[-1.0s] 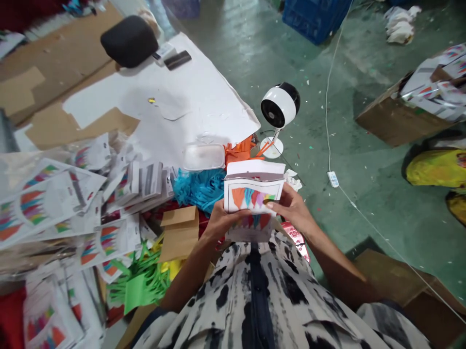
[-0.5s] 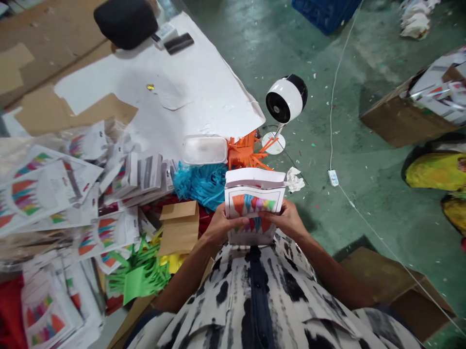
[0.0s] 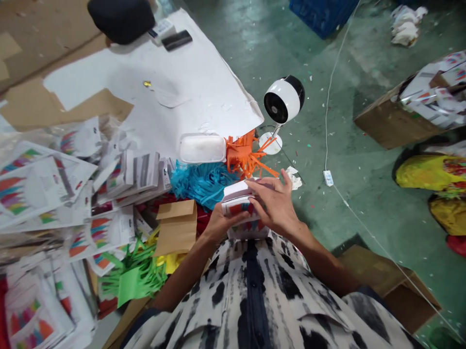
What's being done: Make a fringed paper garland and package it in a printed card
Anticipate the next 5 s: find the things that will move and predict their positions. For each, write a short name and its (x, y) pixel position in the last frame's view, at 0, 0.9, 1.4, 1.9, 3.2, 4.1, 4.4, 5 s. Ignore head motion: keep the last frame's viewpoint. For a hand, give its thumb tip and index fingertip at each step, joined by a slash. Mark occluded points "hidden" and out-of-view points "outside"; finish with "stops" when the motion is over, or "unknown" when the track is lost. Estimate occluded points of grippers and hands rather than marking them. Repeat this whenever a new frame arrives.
white printed card package with colorful garland picture: (245, 210) (247, 219) (242, 213) (250, 208) (282, 249) (281, 243) (279, 243) (277, 246)
left hand: (250, 214)/(247, 199) (219, 192)/(229, 184) (221, 196)/(216, 186) (231, 203)/(231, 203) (267, 241)/(267, 239) (266, 233)/(265, 229) (267, 236)/(267, 230) (275, 239)/(270, 231)
right hand: (252, 199)/(244, 180) (270, 195)/(273, 186) (261, 187)/(259, 179) (264, 189)/(262, 186) (291, 226)/(289, 228) (291, 221)/(287, 221) (290, 217)/(287, 218) (286, 223)/(280, 225)

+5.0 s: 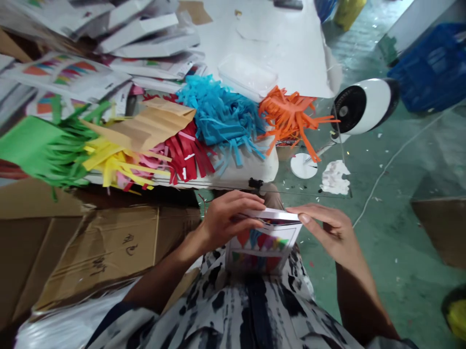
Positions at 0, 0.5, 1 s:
left hand: (267, 226)/(266, 209) (281, 218)/(288, 214) (275, 209)/(280, 208)
right hand: (300, 218)/(289, 213) (290, 223)/(282, 206) (288, 219)/(283, 198)

